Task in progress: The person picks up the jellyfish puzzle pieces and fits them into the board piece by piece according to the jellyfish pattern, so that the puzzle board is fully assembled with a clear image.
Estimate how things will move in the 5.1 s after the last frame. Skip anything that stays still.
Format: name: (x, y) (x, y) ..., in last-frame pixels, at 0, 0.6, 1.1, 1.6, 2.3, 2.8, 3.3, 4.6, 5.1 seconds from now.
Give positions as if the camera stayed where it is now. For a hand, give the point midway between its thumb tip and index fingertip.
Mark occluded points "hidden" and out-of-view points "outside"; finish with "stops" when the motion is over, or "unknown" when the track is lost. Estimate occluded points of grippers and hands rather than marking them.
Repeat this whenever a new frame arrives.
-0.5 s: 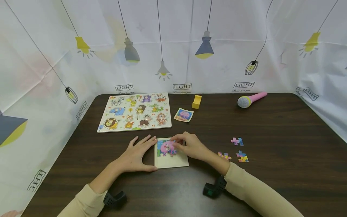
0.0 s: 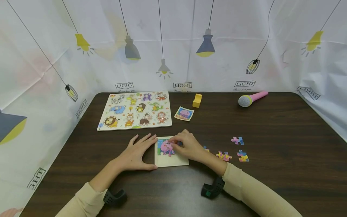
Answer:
right hand: (176, 143) (175, 145) (174, 146) (175, 147) (174, 148) (175, 147) (184, 143) (240, 135) (242, 141)

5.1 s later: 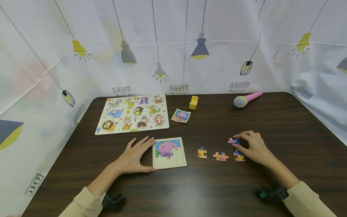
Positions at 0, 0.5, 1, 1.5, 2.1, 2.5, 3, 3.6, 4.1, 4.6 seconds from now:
pink and blue puzzle piece: (234, 142) (234, 141) (234, 142) (232, 140) (214, 142) (198, 144) (184, 147) (177, 150) stops
right hand: (237, 141) (237, 141) (237, 141) (235, 138) (218, 139) (203, 141) (188, 143) (182, 146) stops

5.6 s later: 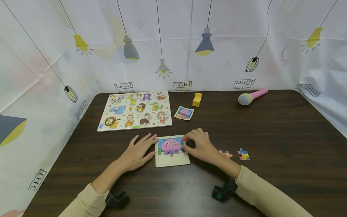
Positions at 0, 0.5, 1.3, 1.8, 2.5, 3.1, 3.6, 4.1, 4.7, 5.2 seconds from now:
yellow and orange corner puzzle piece: (205, 152) (205, 152) (205, 151) (204, 151) (205, 150) (195, 149) (181, 154) (168, 157) (164, 158) (163, 158)
right hand: (188, 144) (200, 138) (209, 148) (208, 148) (210, 146) (202, 144) (187, 147) (173, 150) (169, 153) (169, 154)

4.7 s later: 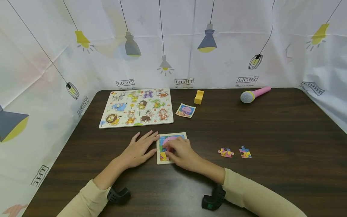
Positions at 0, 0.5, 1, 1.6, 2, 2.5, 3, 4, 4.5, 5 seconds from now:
right hand: (170, 150) (170, 151) (171, 152) (171, 153) (171, 153) (170, 154) (171, 152) (203, 146) (219, 146) (225, 152)

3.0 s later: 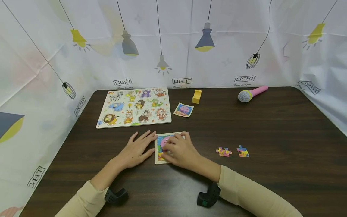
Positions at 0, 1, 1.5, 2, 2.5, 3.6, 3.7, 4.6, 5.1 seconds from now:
orange and pink edge puzzle piece: (224, 152) (224, 152) (224, 152) (224, 151) (224, 152) (206, 151) (203, 151) (175, 153) (171, 154)
right hand: (169, 152) (201, 145) (217, 145) (223, 151) (224, 151) (207, 151) (204, 151) (178, 152) (174, 154)

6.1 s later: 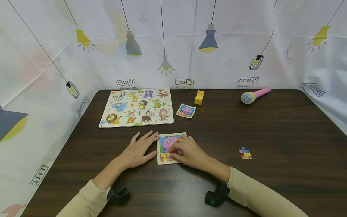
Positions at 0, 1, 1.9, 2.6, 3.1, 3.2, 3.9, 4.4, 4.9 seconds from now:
blue and yellow corner puzzle piece: (246, 154) (246, 154) hidden (246, 155) (247, 155) (247, 155) (248, 154) (234, 153) (210, 150)
right hand: (176, 154) (183, 152) (225, 145) (245, 152) (247, 154) (247, 155) (246, 154) (234, 152) (211, 149)

